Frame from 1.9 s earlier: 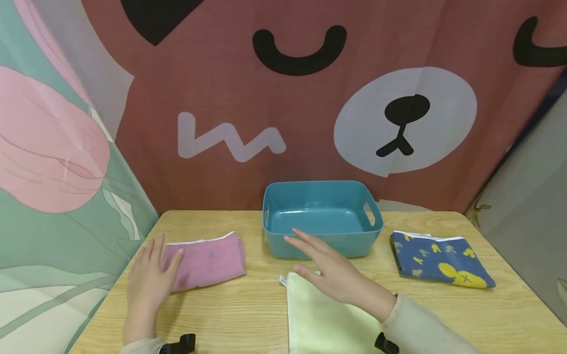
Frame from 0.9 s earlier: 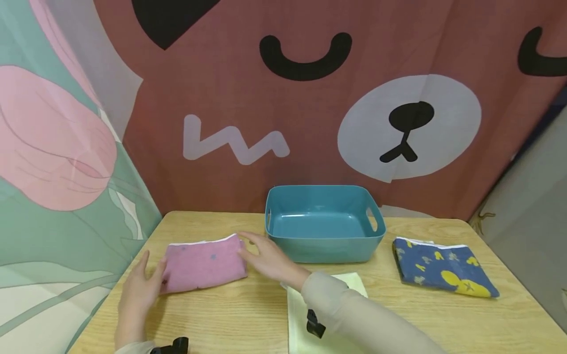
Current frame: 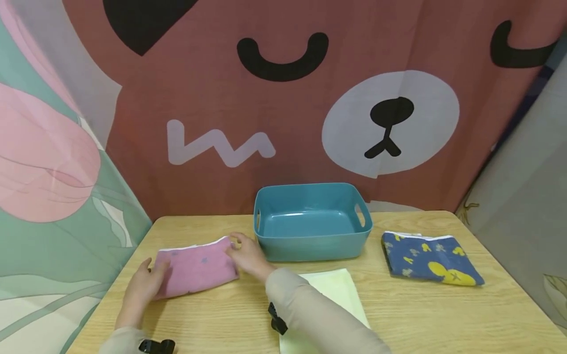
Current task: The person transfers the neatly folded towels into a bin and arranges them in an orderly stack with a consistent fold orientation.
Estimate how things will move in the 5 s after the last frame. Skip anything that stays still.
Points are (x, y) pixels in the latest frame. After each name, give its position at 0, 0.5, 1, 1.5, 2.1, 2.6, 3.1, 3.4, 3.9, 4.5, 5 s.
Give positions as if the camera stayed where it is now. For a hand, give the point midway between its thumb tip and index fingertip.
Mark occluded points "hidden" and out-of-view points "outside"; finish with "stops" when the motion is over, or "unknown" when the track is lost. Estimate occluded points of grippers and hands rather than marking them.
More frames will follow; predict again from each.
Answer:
pink folded towel: (197, 268) (195, 269) (195, 270) (195, 273) (194, 273) (196, 279) (207, 278) (215, 277) (227, 277) (250, 275) (264, 270)
left hand: (157, 259) (158, 270) (163, 277) (166, 278) unknown
right hand: (230, 242) (236, 249) (234, 262) (230, 274) (229, 267) (226, 274) (237, 272) (246, 271) (264, 272) (292, 273) (305, 267)

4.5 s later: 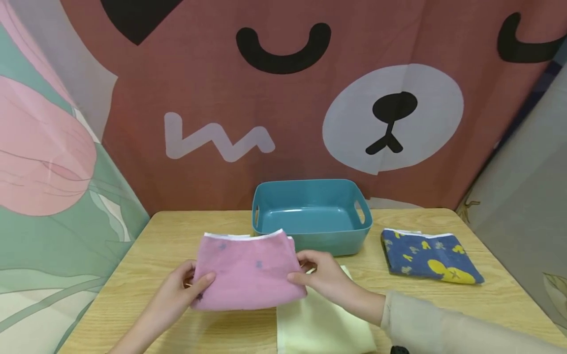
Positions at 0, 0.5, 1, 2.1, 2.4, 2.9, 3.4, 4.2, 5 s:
pink folded towel: (247, 272) (262, 267) (275, 264) (297, 259) (301, 257) (303, 249) (307, 243) (305, 229) (312, 218)
left hand: (215, 274) (227, 270) (240, 267) (262, 261) (265, 258) (269, 250) (272, 245) (270, 233) (277, 221)
right hand: (290, 271) (303, 265) (316, 264) (338, 262) (342, 260) (345, 255) (347, 248) (344, 225) (351, 214)

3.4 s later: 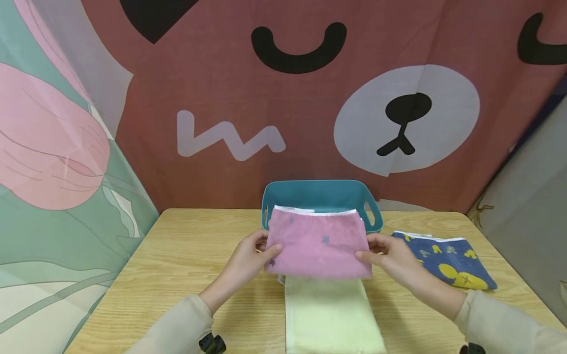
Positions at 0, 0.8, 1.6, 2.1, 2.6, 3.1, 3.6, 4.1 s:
pink folded towel: (318, 244) (316, 229) (323, 218) (321, 210) (319, 204) (319, 206) stops
left hand: (283, 245) (281, 233) (288, 221) (285, 211) (286, 205) (286, 207) stops
right hand: (358, 250) (355, 227) (363, 215) (358, 208) (357, 203) (355, 207) (357, 214) (355, 216)

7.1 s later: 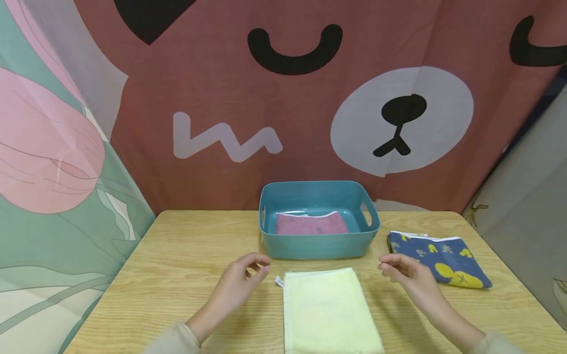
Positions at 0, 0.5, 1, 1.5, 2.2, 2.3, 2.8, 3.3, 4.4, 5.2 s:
left hand: (273, 265) (274, 284) (279, 296) (283, 306) (287, 310) (287, 311) (292, 328) (293, 319) (300, 318) (302, 317)
right hand: (382, 262) (385, 279) (384, 297) (381, 309) (375, 307) (373, 307) (367, 309) (364, 310) (362, 310) (357, 306)

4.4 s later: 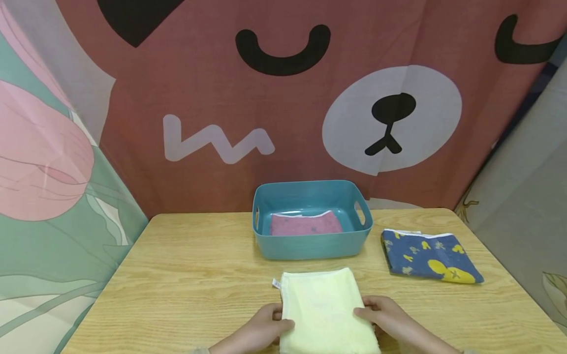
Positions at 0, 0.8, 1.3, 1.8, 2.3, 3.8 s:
pale yellow folded towel: (324, 312) (325, 311) (323, 308) (326, 304) (328, 299) (318, 271)
left hand: (294, 319) (296, 318) (296, 310) (296, 304) (298, 297) (287, 272)
right hand: (356, 309) (352, 305) (352, 302) (356, 293) (358, 286) (355, 255)

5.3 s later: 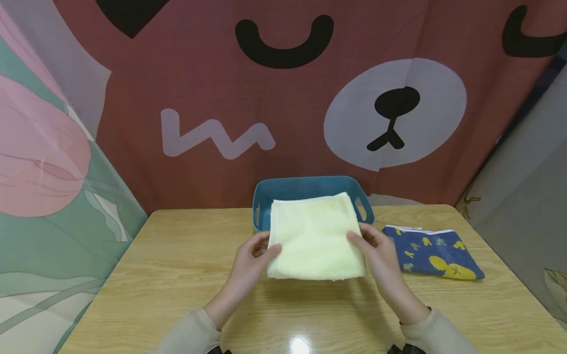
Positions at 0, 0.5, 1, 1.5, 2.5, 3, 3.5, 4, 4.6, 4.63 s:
pale yellow folded towel: (315, 238) (312, 230) (311, 222) (311, 218) (310, 204) (312, 197) (312, 193) (310, 194) (309, 201) (309, 201)
left hand: (281, 240) (280, 233) (280, 227) (281, 221) (282, 204) (284, 197) (284, 194) (283, 196) (282, 202) (282, 202)
right hand: (352, 228) (349, 220) (348, 213) (346, 209) (344, 196) (344, 188) (344, 184) (342, 188) (341, 197) (341, 197)

